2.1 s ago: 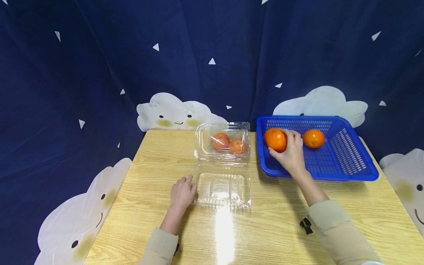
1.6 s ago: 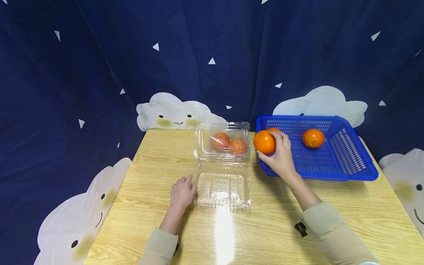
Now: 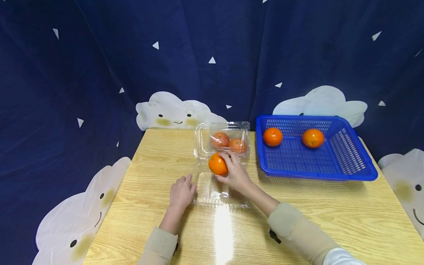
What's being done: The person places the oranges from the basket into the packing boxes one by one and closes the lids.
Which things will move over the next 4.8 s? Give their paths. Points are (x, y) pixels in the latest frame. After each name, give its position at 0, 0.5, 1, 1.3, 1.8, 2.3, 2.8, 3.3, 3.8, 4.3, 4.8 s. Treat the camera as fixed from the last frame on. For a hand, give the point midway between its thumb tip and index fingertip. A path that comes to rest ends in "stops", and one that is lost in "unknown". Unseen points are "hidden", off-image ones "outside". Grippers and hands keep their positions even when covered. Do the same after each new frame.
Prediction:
orange: (219, 164) (213, 170) (207, 174) stops
right hand: (219, 166) (212, 171) (207, 175) (206, 176) (206, 176) (208, 177) (208, 178) (212, 172) (227, 159) (246, 146) (262, 138)

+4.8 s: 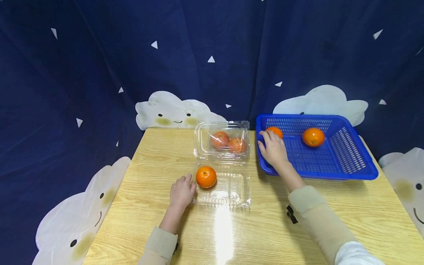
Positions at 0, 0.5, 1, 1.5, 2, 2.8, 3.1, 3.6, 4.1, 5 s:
right hand: (261, 137) (268, 135) (271, 135) (271, 134) (270, 135) (269, 138) (269, 137) (272, 137) (275, 139) (273, 133)

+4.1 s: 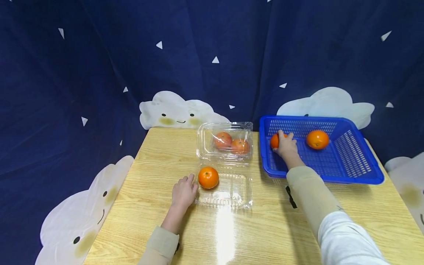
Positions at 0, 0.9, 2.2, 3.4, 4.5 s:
orange: (279, 142) (276, 138) (258, 148) (228, 185) (222, 191)
right hand: (278, 141) (276, 135) (257, 149) (225, 187) (218, 192)

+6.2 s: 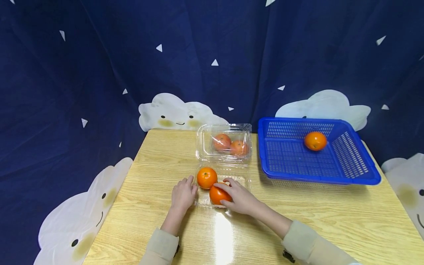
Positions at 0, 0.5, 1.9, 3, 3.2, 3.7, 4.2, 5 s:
right hand: (219, 193) (232, 176) (292, 143) (312, 141) (313, 142) (314, 142) (314, 141) (311, 140)

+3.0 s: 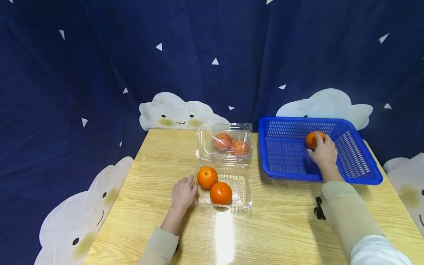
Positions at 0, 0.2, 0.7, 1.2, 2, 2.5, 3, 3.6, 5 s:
orange: (316, 141) (317, 140) (316, 140) (316, 140) (315, 140) (316, 140) (316, 141) (315, 143) (307, 143)

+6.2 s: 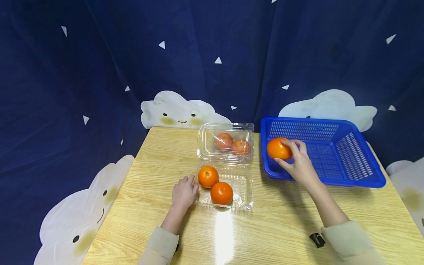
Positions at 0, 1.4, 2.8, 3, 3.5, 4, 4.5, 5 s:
orange: (280, 149) (241, 175) (238, 180) stops
right hand: (280, 152) (240, 178) (235, 184) (235, 185) (235, 183) (241, 151) (258, 135) (257, 134)

